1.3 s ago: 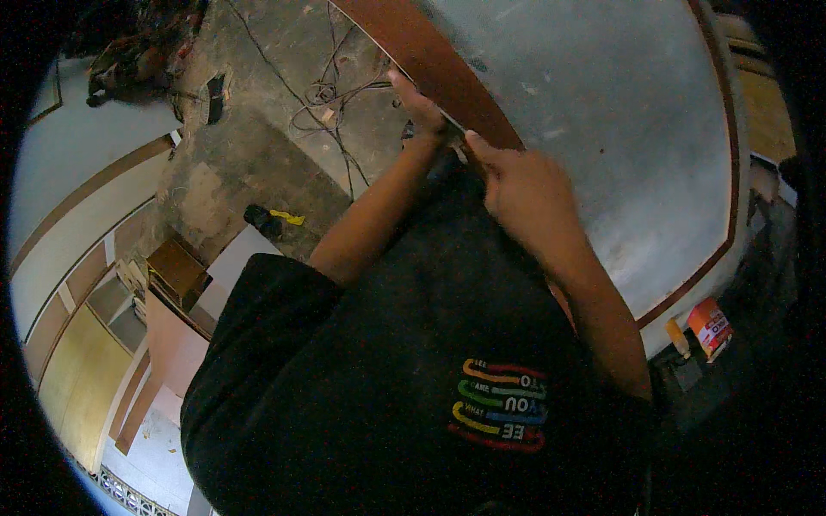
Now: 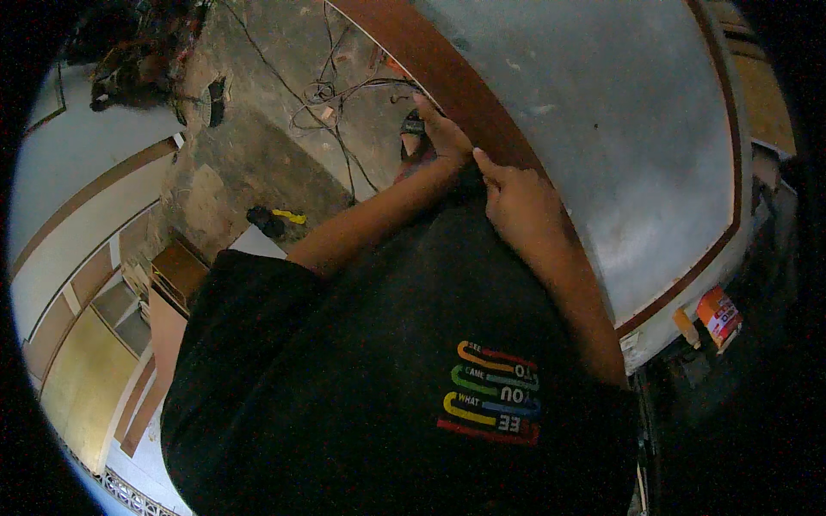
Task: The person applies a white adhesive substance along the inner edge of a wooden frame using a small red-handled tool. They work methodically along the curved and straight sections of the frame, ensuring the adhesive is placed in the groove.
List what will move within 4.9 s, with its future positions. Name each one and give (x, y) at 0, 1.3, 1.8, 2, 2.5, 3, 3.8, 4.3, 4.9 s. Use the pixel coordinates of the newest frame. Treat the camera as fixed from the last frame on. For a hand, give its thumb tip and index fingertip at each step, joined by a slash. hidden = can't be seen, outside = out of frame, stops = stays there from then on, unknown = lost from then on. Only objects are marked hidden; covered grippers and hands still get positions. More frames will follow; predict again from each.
small red-handled metal tool: (469, 144) (471, 191) (457, 134) (459, 135) (475, 149) (481, 154) (490, 172) (491, 212) (500, 215)
left hand: (411, 103)/(434, 81) (414, 117)/(428, 111) (406, 90)/(437, 66) (402, 89)/(435, 62) (407, 95)/(448, 60) (418, 103)/(455, 74) (445, 114)/(467, 95) (436, 119)/(458, 123) (475, 150)/(468, 142)
right hand: (492, 184)/(478, 152) (498, 235)/(486, 204) (490, 183)/(473, 148) (495, 183)/(476, 148) (508, 194)/(491, 163) (506, 194)/(492, 162) (510, 209)/(497, 178) (512, 254)/(506, 229) (514, 255)/(513, 235)

